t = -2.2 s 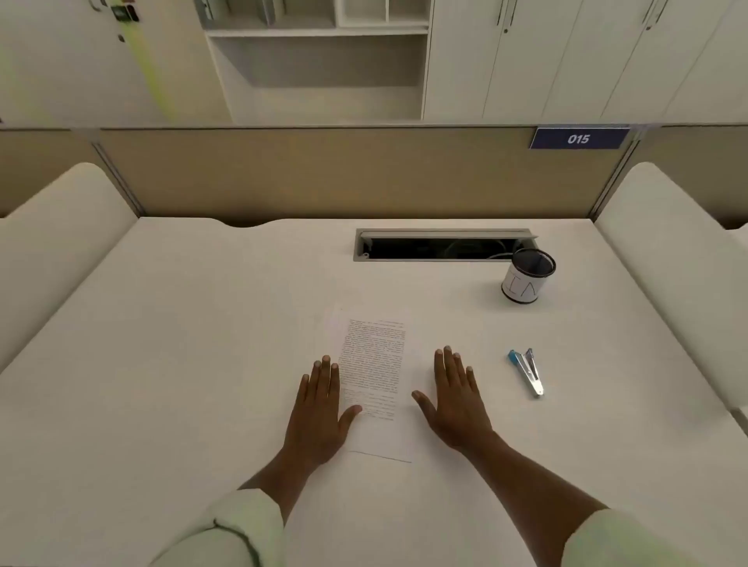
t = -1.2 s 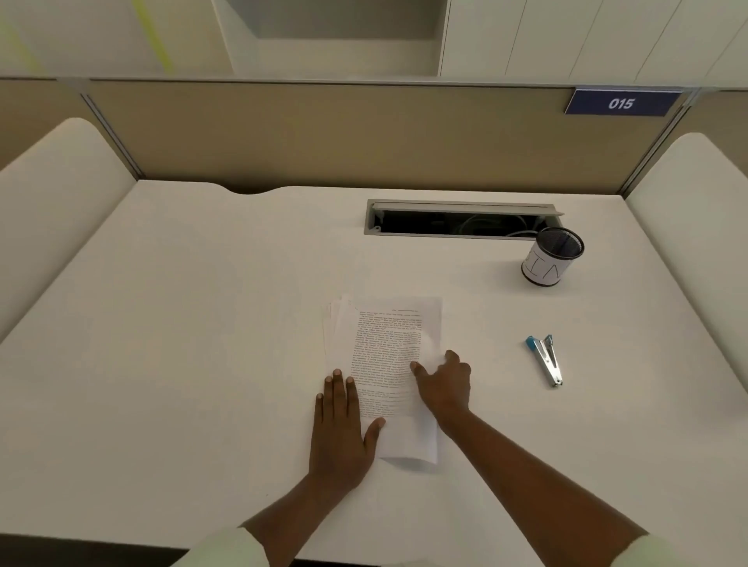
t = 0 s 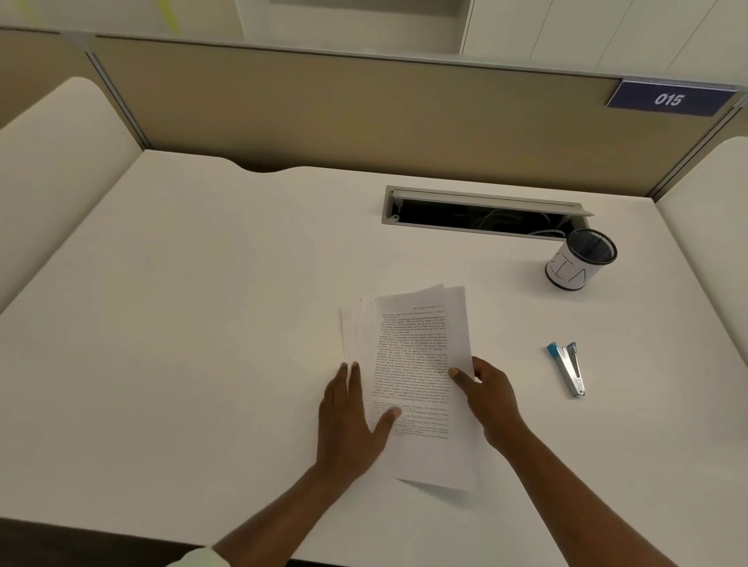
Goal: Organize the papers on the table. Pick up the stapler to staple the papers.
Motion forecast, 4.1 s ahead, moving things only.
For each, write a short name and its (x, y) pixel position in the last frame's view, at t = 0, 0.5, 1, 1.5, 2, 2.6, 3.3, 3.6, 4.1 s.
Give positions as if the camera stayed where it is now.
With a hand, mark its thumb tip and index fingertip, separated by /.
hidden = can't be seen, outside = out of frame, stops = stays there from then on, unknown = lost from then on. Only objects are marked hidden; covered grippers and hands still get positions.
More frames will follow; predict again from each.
stack of printed papers: (410, 383) (427, 381) (425, 381) (433, 388) (425, 393) (453, 407) (463, 396) (448, 387) (445, 392)
silver and blue stapler: (569, 369) (569, 369) (569, 369) (569, 369) (569, 369) (569, 369) (569, 369) (563, 359) (553, 341)
left hand: (398, 407)/(354, 362) (355, 329)/(366, 334) (359, 335)/(370, 340) (357, 331)/(364, 342) (373, 338)/(371, 336) (430, 368)/(433, 340) (422, 318)/(421, 317) (408, 307)/(405, 308) (407, 315)/(404, 316)
right hand: (452, 368)/(449, 361) (475, 367)/(467, 362) (470, 369)/(462, 364) (481, 368)/(473, 365) (479, 365)/(498, 347) (442, 342)/(430, 337) (458, 323)/(452, 323) (527, 317)/(542, 315) (539, 336)/(552, 324)

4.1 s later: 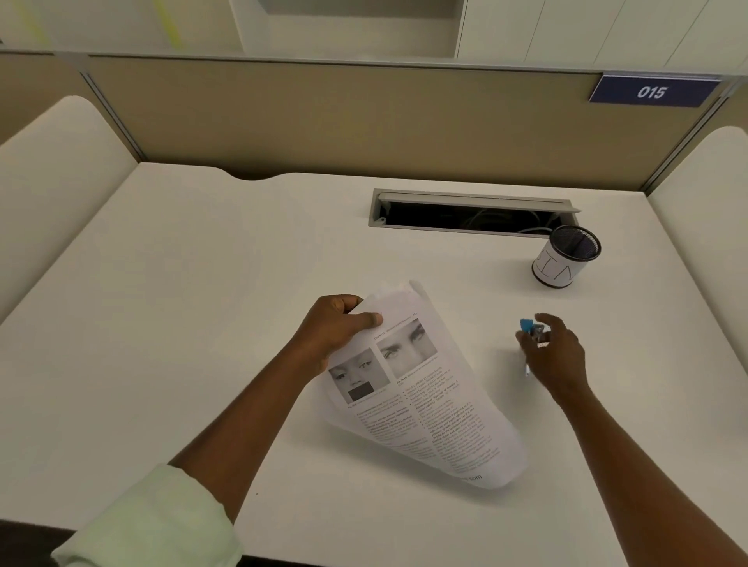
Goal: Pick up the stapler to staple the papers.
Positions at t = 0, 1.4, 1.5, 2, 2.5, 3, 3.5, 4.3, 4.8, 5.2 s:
stack of printed papers: (418, 392) (406, 394) (403, 390) (398, 399) (390, 407) (395, 405) (398, 411) (403, 409) (412, 405) (415, 412)
silver and blue stapler: (533, 339) (437, 337) (439, 329) (438, 321) (439, 323) (447, 320) (445, 328) (442, 330) (454, 304) (450, 335)
left hand: (381, 315)/(378, 317) (392, 307)/(393, 309) (394, 298)/(393, 301) (393, 306)/(391, 307) (398, 307)/(395, 307) (407, 307)/(402, 304) (407, 318)/(408, 314) (407, 317)/(402, 315) (407, 341)/(411, 329) (407, 328)/(405, 326)
right hand: (520, 334)/(535, 321) (450, 324)/(422, 310) (456, 317)/(425, 305) (426, 325)/(425, 300) (428, 329)/(421, 303) (436, 329)/(427, 305) (435, 334)/(426, 315) (431, 337)/(424, 318) (446, 304)/(436, 291) (438, 342)/(431, 318)

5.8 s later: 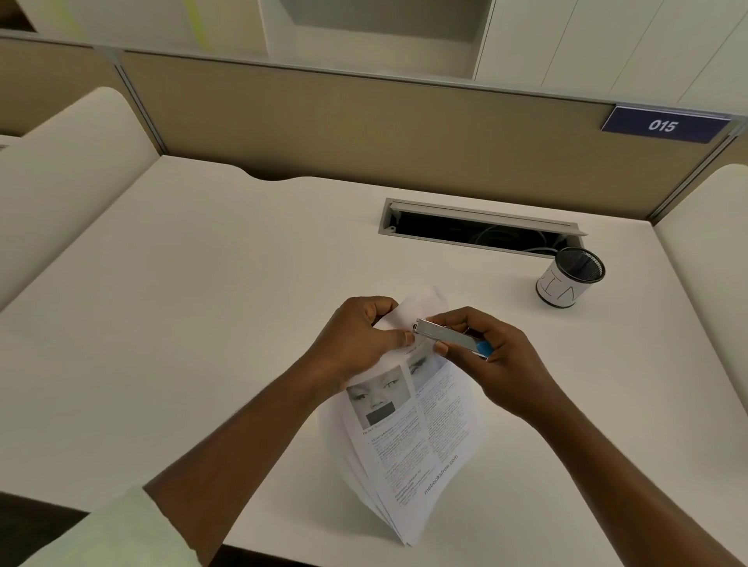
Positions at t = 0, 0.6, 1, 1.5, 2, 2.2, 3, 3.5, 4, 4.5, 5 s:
stack of printed papers: (409, 415) (407, 416) (406, 419) (406, 413) (408, 413) (409, 412) (405, 414) (395, 413) (395, 416) (396, 408) (391, 403)
silver and blue stapler: (451, 338) (461, 339) (459, 339) (450, 333) (464, 328) (458, 332) (454, 335) (452, 336) (449, 348) (433, 355) (448, 340)
left hand: (416, 335)/(417, 327) (417, 328)/(416, 326) (422, 328)/(420, 325) (418, 321)/(418, 314) (417, 322)/(413, 318) (424, 323)/(417, 319) (415, 325)/(418, 317) (406, 313)/(407, 324) (411, 317)/(409, 329) (412, 309)/(409, 322) (412, 308)/(412, 317)
right hand: (438, 345)/(432, 325) (447, 346)/(441, 323) (447, 348)/(439, 325) (437, 337)/(431, 318) (451, 332)/(444, 314) (447, 340)/(438, 321) (447, 319)/(432, 322) (441, 342)/(434, 321) (438, 352)/(431, 331) (419, 360)/(412, 338) (439, 347)/(434, 325)

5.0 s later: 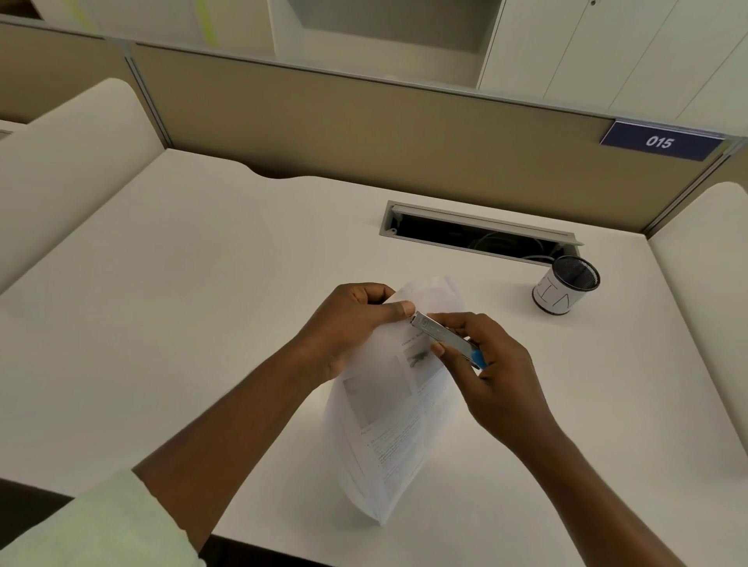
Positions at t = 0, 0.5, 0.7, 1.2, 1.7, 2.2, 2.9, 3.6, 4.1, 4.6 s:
stack of printed papers: (389, 397) (385, 411) (396, 394) (390, 397) (395, 401) (397, 396) (398, 400) (394, 410) (398, 442) (401, 421)
silver and blue stapler: (448, 338) (444, 339) (450, 336) (449, 333) (428, 363) (450, 335) (463, 341) (455, 344) (447, 359) (465, 353)
left hand: (413, 305)/(413, 315) (412, 307)/(410, 314) (417, 302)/(415, 312) (417, 304)/(413, 308) (415, 299)/(410, 307) (423, 302)/(411, 308) (424, 311)/(419, 317) (425, 316)/(413, 318) (425, 338)/(412, 344) (417, 325)/(416, 336)
right hand: (439, 344)/(434, 323) (433, 346)/(426, 323) (440, 341)/(434, 319) (437, 339)/(432, 317) (414, 364)/(399, 340) (442, 339)/(436, 318) (452, 345)/(445, 324) (444, 350)/(437, 327) (460, 364)/(439, 343) (457, 359)/(446, 336)

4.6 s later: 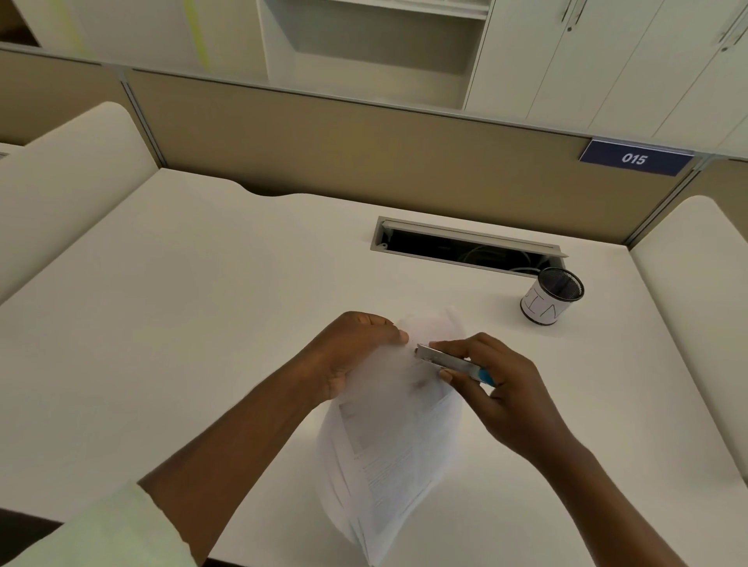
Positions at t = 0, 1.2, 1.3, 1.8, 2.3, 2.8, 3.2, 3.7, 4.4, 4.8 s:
stack of printed papers: (392, 433) (393, 432) (393, 432) (394, 432) (397, 435) (393, 439) (390, 446) (391, 445) (394, 440) (378, 440)
silver and blue stapler: (452, 364) (450, 350) (452, 349) (448, 344) (454, 338) (451, 357) (451, 355) (450, 362) (446, 354) (473, 311)
left hand: (406, 337)/(405, 347) (415, 349)/(404, 342) (414, 350)/(405, 346) (412, 349)/(406, 347) (410, 352)/(398, 351) (413, 354)/(406, 347) (412, 362)/(403, 357) (406, 357)/(402, 356) (405, 357)/(397, 355) (400, 360)/(392, 360)
right hand: (445, 369)/(434, 347) (442, 354)/(428, 339) (441, 354)/(428, 339) (444, 340)/(427, 338) (447, 335)/(434, 331) (440, 360)/(429, 344) (441, 360)/(431, 349) (441, 367)/(430, 356) (436, 356)/(426, 348) (472, 304)/(451, 311)

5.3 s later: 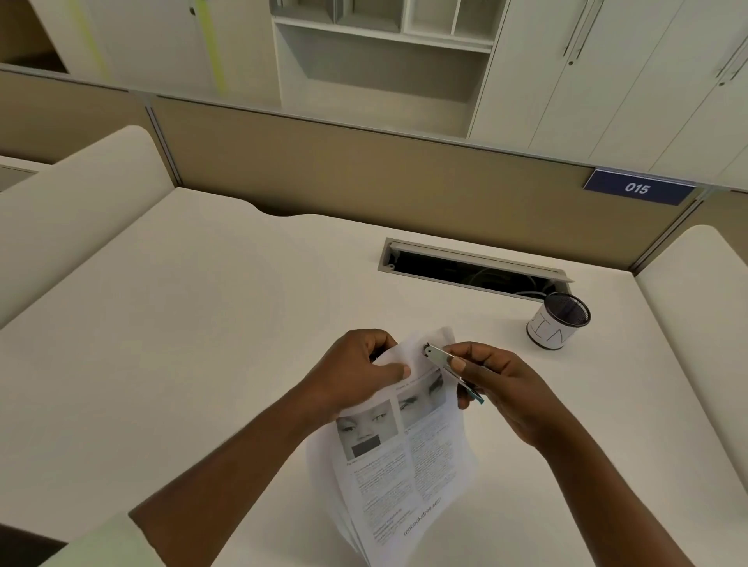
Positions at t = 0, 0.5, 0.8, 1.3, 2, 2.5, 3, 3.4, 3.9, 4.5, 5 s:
stack of printed papers: (395, 450) (402, 440) (403, 441) (405, 433) (402, 399) (411, 418) (417, 424) (420, 424) (399, 433) (409, 446) (403, 451)
silver and blue stapler: (452, 369) (461, 357) (461, 356) (463, 356) (468, 353) (475, 356) (478, 361) (479, 359) (460, 372) (458, 368) (458, 380)
left hand: (408, 367)/(402, 366) (405, 351)/(409, 355) (409, 352)/(410, 354) (409, 352)/(400, 357) (409, 341)/(402, 349) (417, 338)/(413, 341) (416, 342)/(409, 346) (419, 355)/(418, 352) (421, 355)/(416, 355) (421, 367)/(416, 362) (424, 370)/(415, 372)
right hand: (454, 358)/(432, 356) (457, 348)/(442, 343) (458, 348)/(443, 342) (461, 349)/(444, 340) (464, 353)/(449, 339) (469, 362)/(454, 343) (472, 369)/(457, 349) (474, 366)/(459, 347) (451, 380)/(438, 356) (452, 369)/(439, 359) (452, 382)/(439, 375)

